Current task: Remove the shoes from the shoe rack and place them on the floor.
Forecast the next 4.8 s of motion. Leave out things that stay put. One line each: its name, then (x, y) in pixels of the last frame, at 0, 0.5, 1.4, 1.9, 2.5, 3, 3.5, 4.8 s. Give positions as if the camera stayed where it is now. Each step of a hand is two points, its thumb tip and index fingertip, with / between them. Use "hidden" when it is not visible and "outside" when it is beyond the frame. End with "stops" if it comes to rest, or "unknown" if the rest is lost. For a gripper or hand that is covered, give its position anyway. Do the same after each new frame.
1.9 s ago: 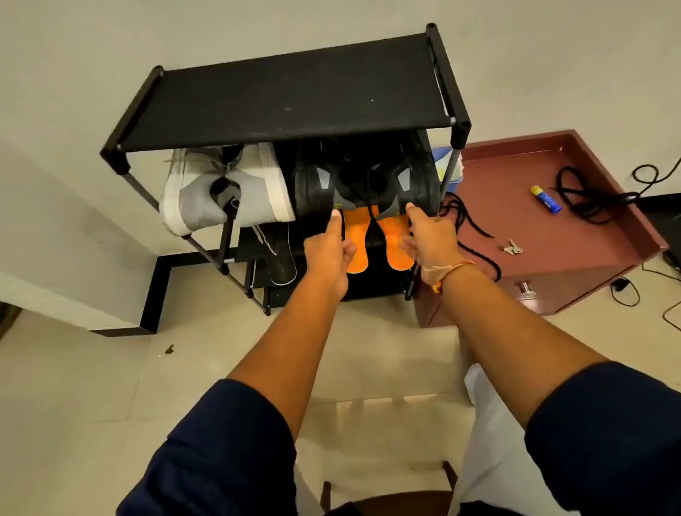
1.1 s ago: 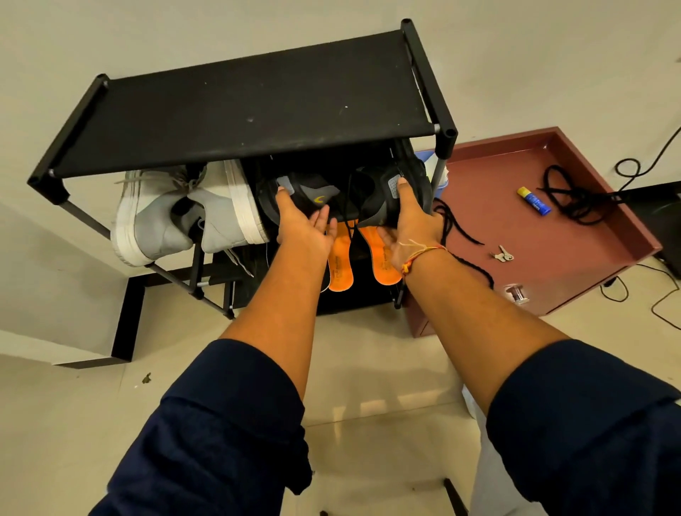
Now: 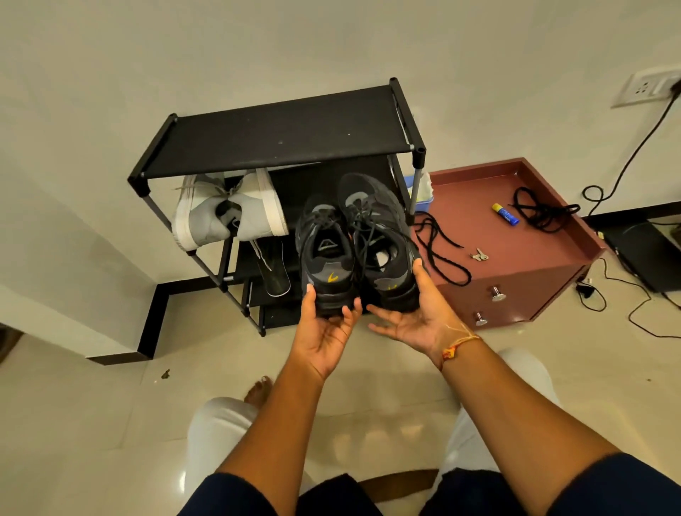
black sneaker: (327, 255) (328, 324) (350, 343) (348, 359) stops
black sneaker: (380, 243) (377, 321) (381, 338) (381, 352) (380, 350) (379, 359) stops
white and grey sneaker: (200, 213) (200, 213) (200, 213) (200, 213) (200, 213) (200, 213) (197, 201) (213, 261)
white and grey sneaker: (259, 206) (259, 206) (259, 206) (259, 206) (259, 206) (259, 206) (244, 199) (273, 250)
left hand: (318, 284)/(347, 286) (318, 355)/(342, 357) (345, 349)/(356, 357) (346, 375)/(353, 377) (349, 367)/(354, 374) (259, 255)/(268, 263) (214, 247)/(203, 202) (231, 287)/(205, 266)
right hand: (411, 259)/(383, 280) (398, 338)/(376, 354) (393, 335)/(385, 348) (393, 360)/(388, 366) (379, 355)/(380, 370) (307, 237)/(311, 249) (256, 236)/(247, 200) (278, 272)/(286, 234)

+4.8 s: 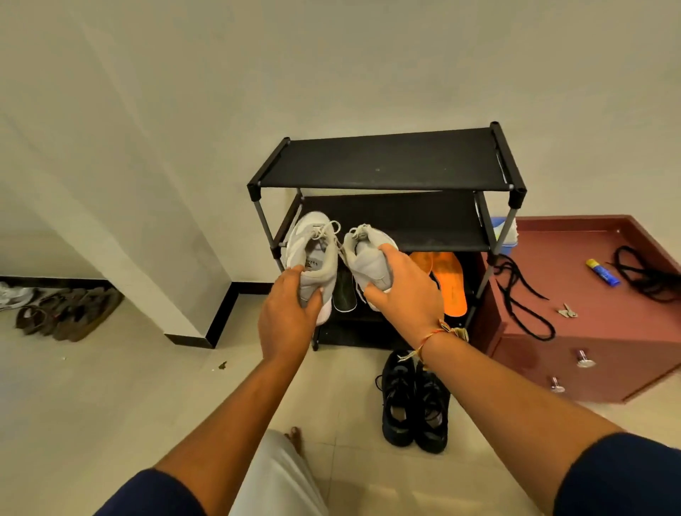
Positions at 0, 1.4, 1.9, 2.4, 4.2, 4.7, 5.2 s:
white and grey sneaker: (313, 261) (336, 376) (337, 371) (340, 379) stops
white and grey sneaker: (368, 261) (366, 385) stops
black insole: (345, 289) (345, 289) (345, 289) (345, 289) (333, 433) (332, 450) (331, 463)
black insole: (388, 292) (388, 292) (388, 292) (388, 292) (366, 423) (358, 470) (360, 461)
left hand: (322, 288)/(303, 265) (335, 402)/(331, 397) (344, 389)/(347, 390) (400, 319)/(400, 324) (345, 477)/(343, 485) unknown
right hand: (367, 283)/(379, 249) (361, 411)/(367, 400) (365, 401)/(368, 399) (435, 313)/(432, 325) (393, 449)/(391, 446) (388, 495)/(390, 503) (397, 472)/(410, 469)

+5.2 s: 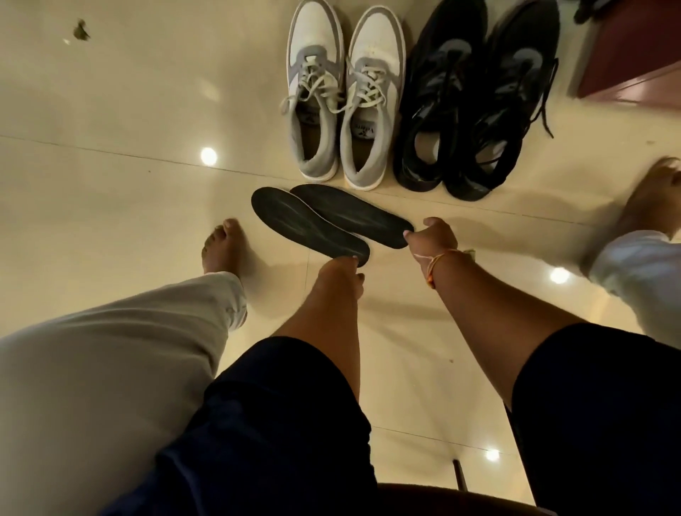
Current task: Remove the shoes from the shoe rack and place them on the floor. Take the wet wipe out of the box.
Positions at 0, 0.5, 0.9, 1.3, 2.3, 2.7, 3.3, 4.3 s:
black insole: (309, 226) (437, 406) stops
black insole: (354, 214) (366, 223) stops
orange insole: outside outside hidden outside hidden hidden (402, 247) (552, 439)
orange insole: hidden hidden hidden hidden hidden hidden (442, 255) (627, 462)
left hand: (356, 257)/(336, 252) (420, 66)/(458, 88) outside outside unknown
right hand: (410, 230)/(428, 221) (532, 51)/(515, 76) unknown

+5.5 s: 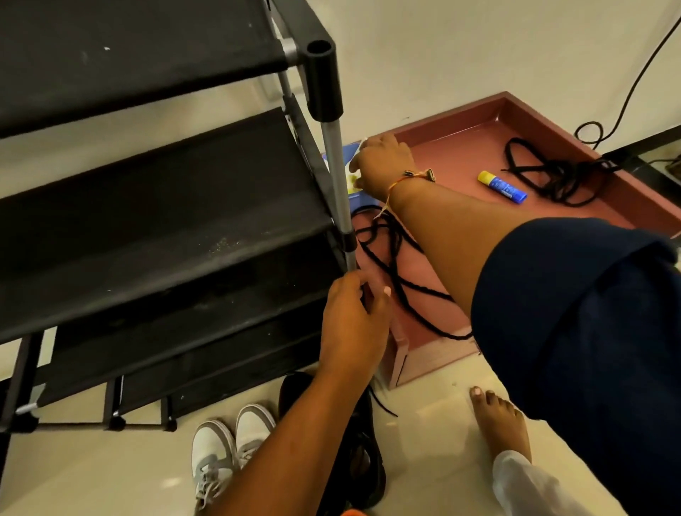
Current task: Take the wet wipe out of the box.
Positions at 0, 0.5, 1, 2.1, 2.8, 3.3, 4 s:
white wet wipe: (355, 165) (364, 161) (366, 159) (398, 149) (389, 154) (390, 153) (389, 147)
left hand: (389, 285)/(387, 279) (386, 278)/(387, 279) (388, 279)/(390, 278) (384, 167)/(394, 167) (378, 171)/(381, 161) (371, 174)/(384, 168) (359, 148)/(362, 143)
right hand: (363, 177)/(356, 166) (379, 158)/(382, 146) (376, 150)/(375, 150) (398, 183)/(396, 175) (385, 176)/(381, 162) (381, 163)/(384, 158) (390, 154)/(392, 150)

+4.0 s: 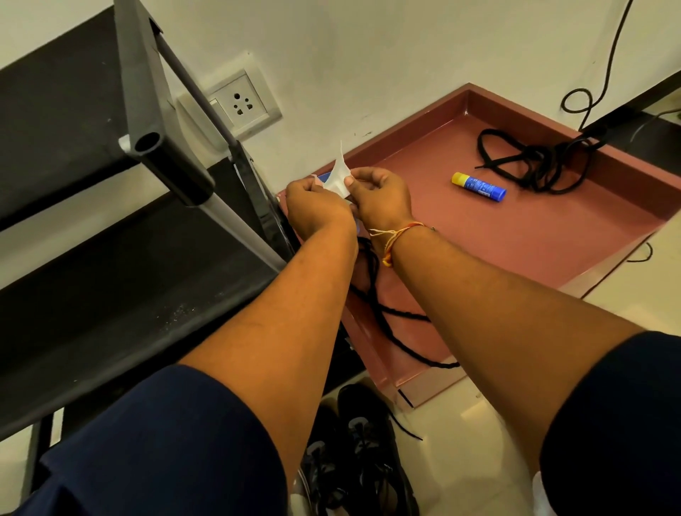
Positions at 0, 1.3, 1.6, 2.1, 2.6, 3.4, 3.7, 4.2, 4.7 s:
white wet wipe: (337, 178) (337, 181) (334, 171) (329, 157) (309, 173) (365, 149) (364, 163) (392, 239) (413, 381)
left hand: (309, 183)/(312, 177) (296, 187)/(295, 182) (289, 182)/(286, 181) (283, 140)/(282, 143) (337, 175)/(350, 169) (326, 141)/(322, 155) (314, 137)/(316, 145) (359, 209)/(359, 218) (387, 347)/(376, 327)
right hand: (347, 180)/(348, 175) (358, 186)/(362, 175) (369, 190)/(350, 171) (356, 182)/(352, 170) (349, 127)/(334, 171) (406, 106)/(369, 129) (387, 152)/(380, 147) (455, 168)/(416, 185) (407, 339)/(397, 325)

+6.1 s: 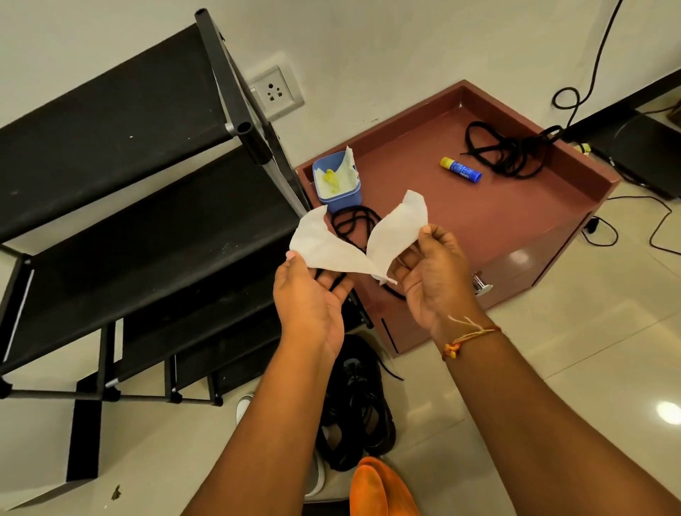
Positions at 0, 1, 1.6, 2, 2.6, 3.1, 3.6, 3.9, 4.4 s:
white wet wipe: (394, 234) (418, 233) (402, 216) (406, 201) (395, 210) (272, 407) (235, 493) (255, 481) (258, 476)
white wet wipe piece: (325, 245) (341, 138) (332, 172) (330, 169) (338, 178) (338, 178) hidden hidden hidden
left hand: (295, 251)/(313, 245) (318, 134)/(322, 136) (339, 184)/(331, 193) (371, 176)/(350, 171) (364, 185)/(368, 193) (248, 409)/(257, 403) (236, 510)/(215, 463) (246, 482)/(252, 480) (243, 474)/(247, 463)
right hand: (421, 230)/(419, 226) (422, 236)/(429, 219) (413, 222)/(418, 203) (420, 212)/(421, 189) (405, 201)/(400, 188) (269, 360)/(270, 345) (242, 472)/(242, 464) (255, 450)/(259, 446) (265, 436)/(259, 442)

